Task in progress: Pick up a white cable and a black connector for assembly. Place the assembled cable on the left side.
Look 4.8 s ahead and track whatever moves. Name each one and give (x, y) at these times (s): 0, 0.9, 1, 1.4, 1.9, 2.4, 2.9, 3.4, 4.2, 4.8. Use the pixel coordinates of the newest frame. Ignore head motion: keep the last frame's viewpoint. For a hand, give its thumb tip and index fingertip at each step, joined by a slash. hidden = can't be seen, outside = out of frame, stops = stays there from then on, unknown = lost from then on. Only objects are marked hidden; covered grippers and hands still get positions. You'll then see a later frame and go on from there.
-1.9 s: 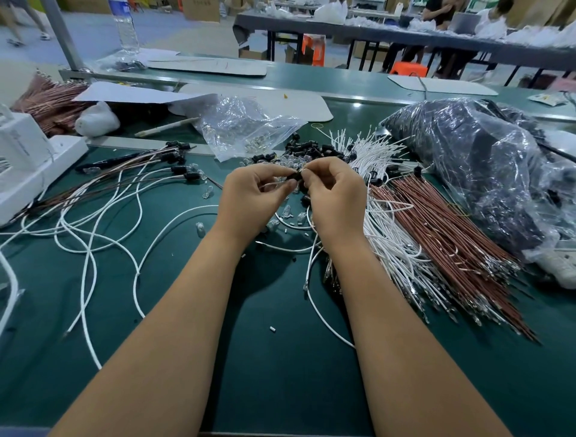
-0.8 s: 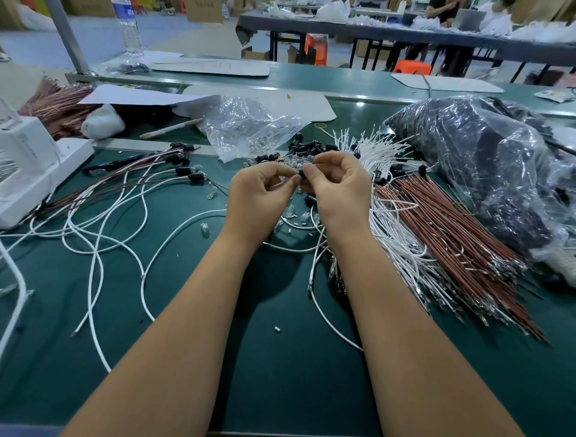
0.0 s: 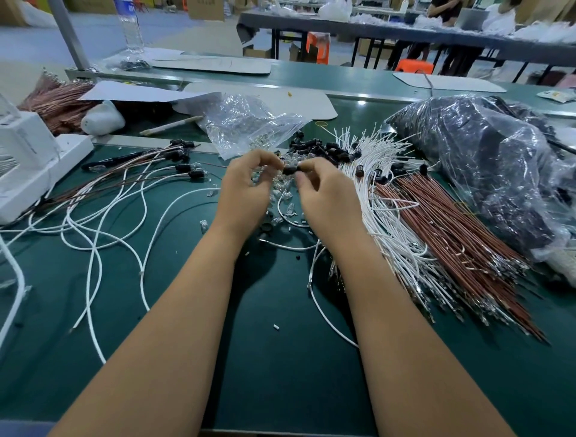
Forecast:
white cable with black connector: (176, 201) (178, 204) (178, 209) (185, 215) (183, 219) (183, 216) (183, 216) (183, 218) (184, 223) (183, 226)
left hand: (273, 169)/(281, 167) (284, 185)/(293, 176) (281, 180)/(292, 168) (276, 170)/(288, 169) (281, 168)/(293, 170) (280, 171)/(291, 166) (285, 180)/(287, 179) (287, 186)/(293, 186) (286, 183)/(289, 184) (290, 183)/(289, 184)
right hand: (296, 174)/(294, 169) (298, 166)/(294, 180) (305, 168)/(296, 173) (284, 203)/(293, 201) (305, 167)/(305, 161) (292, 188)/(289, 173) (301, 178)/(299, 181) (296, 182)/(294, 182) (296, 179)/(297, 179) (298, 175)/(302, 177)

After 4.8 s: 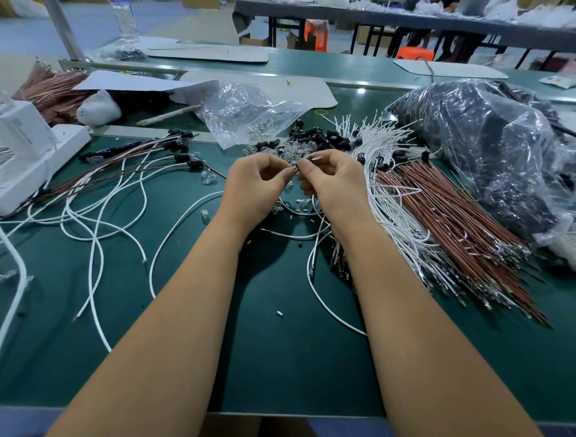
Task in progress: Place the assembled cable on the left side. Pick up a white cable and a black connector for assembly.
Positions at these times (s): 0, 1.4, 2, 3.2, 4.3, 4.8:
white cable with black connector: (184, 214) (180, 209) (186, 215) (176, 201) (176, 205) (179, 206)
left hand: (292, 170)/(290, 171) (283, 162)/(285, 155) (284, 158)/(287, 149) (284, 175)/(291, 172) (289, 172)/(289, 169) (283, 173)/(287, 168)
right hand: (299, 162)/(303, 164) (290, 166)/(297, 150) (306, 176)/(300, 172) (294, 175)/(291, 172) (299, 173)/(300, 170) (301, 171)/(301, 171)

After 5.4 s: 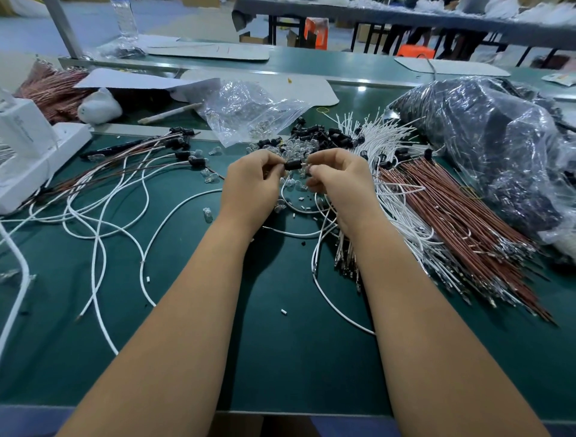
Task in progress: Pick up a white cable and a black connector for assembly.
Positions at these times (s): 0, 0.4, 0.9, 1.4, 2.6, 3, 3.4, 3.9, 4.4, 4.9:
white cable with black connector: (180, 205) (180, 207) (180, 205) (182, 203) (180, 210) (182, 212) (184, 211) (184, 210) (188, 213) (184, 208)
left hand: (278, 165)/(283, 165) (282, 167)/(286, 166) (288, 171)/(288, 170) (290, 167)/(290, 167) (299, 168)/(301, 155) (304, 167)/(302, 157) (301, 164)/(299, 154) (297, 160)/(301, 149) (294, 160)/(301, 156) (299, 167)/(303, 161)
right hand: (311, 171)/(308, 162) (312, 164)/(310, 160) (315, 157)/(312, 157) (317, 157)/(313, 156) (312, 160)/(308, 159) (313, 155)/(315, 154) (319, 168)/(308, 155) (294, 172)/(303, 158) (302, 164)/(309, 152) (306, 166)/(313, 152)

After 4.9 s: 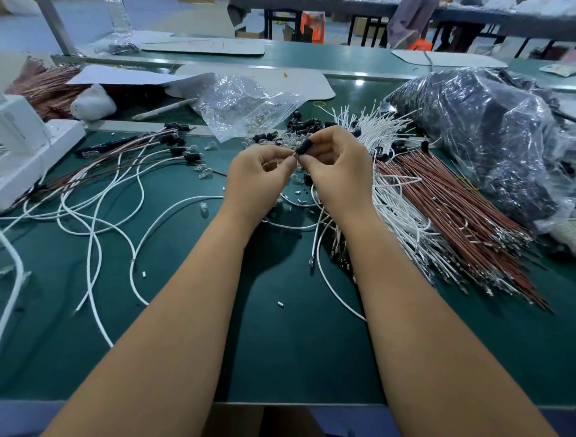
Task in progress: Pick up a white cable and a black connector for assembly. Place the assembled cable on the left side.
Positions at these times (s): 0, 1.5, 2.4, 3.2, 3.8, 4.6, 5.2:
white cable with black connector: (178, 204) (172, 190) (173, 192) (175, 194) (175, 195) (172, 198) (170, 199)
left hand: (293, 160)/(298, 154) (281, 162)/(287, 162) (283, 158)/(281, 156) (287, 160)/(286, 162) (286, 160)/(286, 163) (271, 144)/(272, 148) (257, 142)/(262, 137)
right hand: (301, 159)/(307, 145) (317, 141)/(308, 141) (311, 151)/(302, 149) (306, 153)/(302, 149) (303, 158)/(302, 156) (316, 134)/(314, 136) (273, 187)/(270, 183)

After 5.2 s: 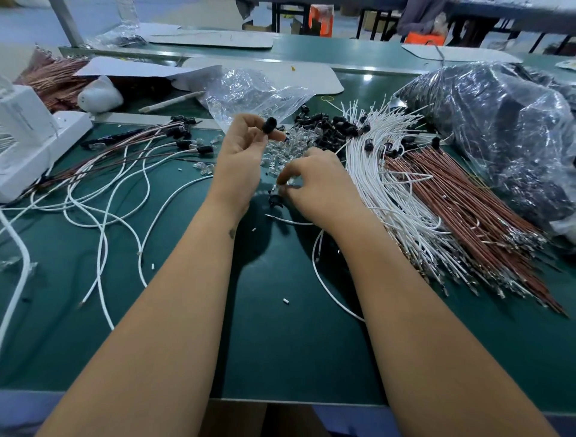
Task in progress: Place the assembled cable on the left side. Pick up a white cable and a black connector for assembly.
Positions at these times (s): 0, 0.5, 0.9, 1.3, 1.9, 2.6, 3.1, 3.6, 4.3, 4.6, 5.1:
white cable with black connector: (176, 192) (176, 185) (176, 185) (176, 187) (175, 185) (177, 185) (181, 186) (184, 189) (189, 193) (198, 197) (140, 215)
left hand: (264, 136)/(269, 130) (274, 151)/(296, 141) (282, 154)/(303, 149) (300, 157)/(302, 155) (296, 161)/(299, 154) (295, 160)/(304, 151) (291, 148)/(305, 153) (280, 137)/(301, 146) (292, 138)/(306, 155) (279, 130)/(272, 149) (144, 137)/(129, 90)
right hand: (279, 182)/(276, 178) (317, 140)/(308, 136) (311, 142)/(303, 142) (311, 144)/(310, 148) (306, 150)/(304, 152) (300, 152)/(302, 160) (317, 134)/(295, 141) (306, 142)/(294, 128) (306, 135)/(310, 136) (380, 108)/(382, 105) (339, 128)/(328, 121)

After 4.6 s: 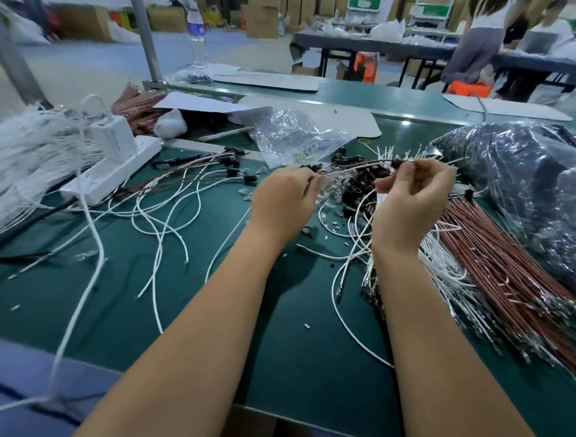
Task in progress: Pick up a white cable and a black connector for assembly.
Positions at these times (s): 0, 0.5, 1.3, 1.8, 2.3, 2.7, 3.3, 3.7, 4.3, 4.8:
white cable with black connector: (241, 221) (188, 229) (186, 213) stops
white cable: hidden hidden hidden hidden (369, 189) (357, 239) (356, 183) (357, 182) (346, 200) (349, 199)
left hand: (319, 172)/(310, 186) (204, 165)/(199, 127) (334, 196)/(346, 190) (315, 185)/(334, 134) (340, 189)/(339, 192) (316, 167)/(309, 156) (340, 213)/(349, 203) (331, 191)/(333, 180) (316, 175)/(329, 177) (328, 187)/(335, 190)
right hand: (413, 163)/(415, 162) (374, 175)/(364, 168) (397, 204)/(396, 206) (392, 170)/(383, 168) (434, 200)/(410, 176) (384, 184)/(368, 176) (368, 199)/(353, 177) (369, 199)/(355, 177) (372, 204)/(367, 212) (357, 201)/(364, 193)

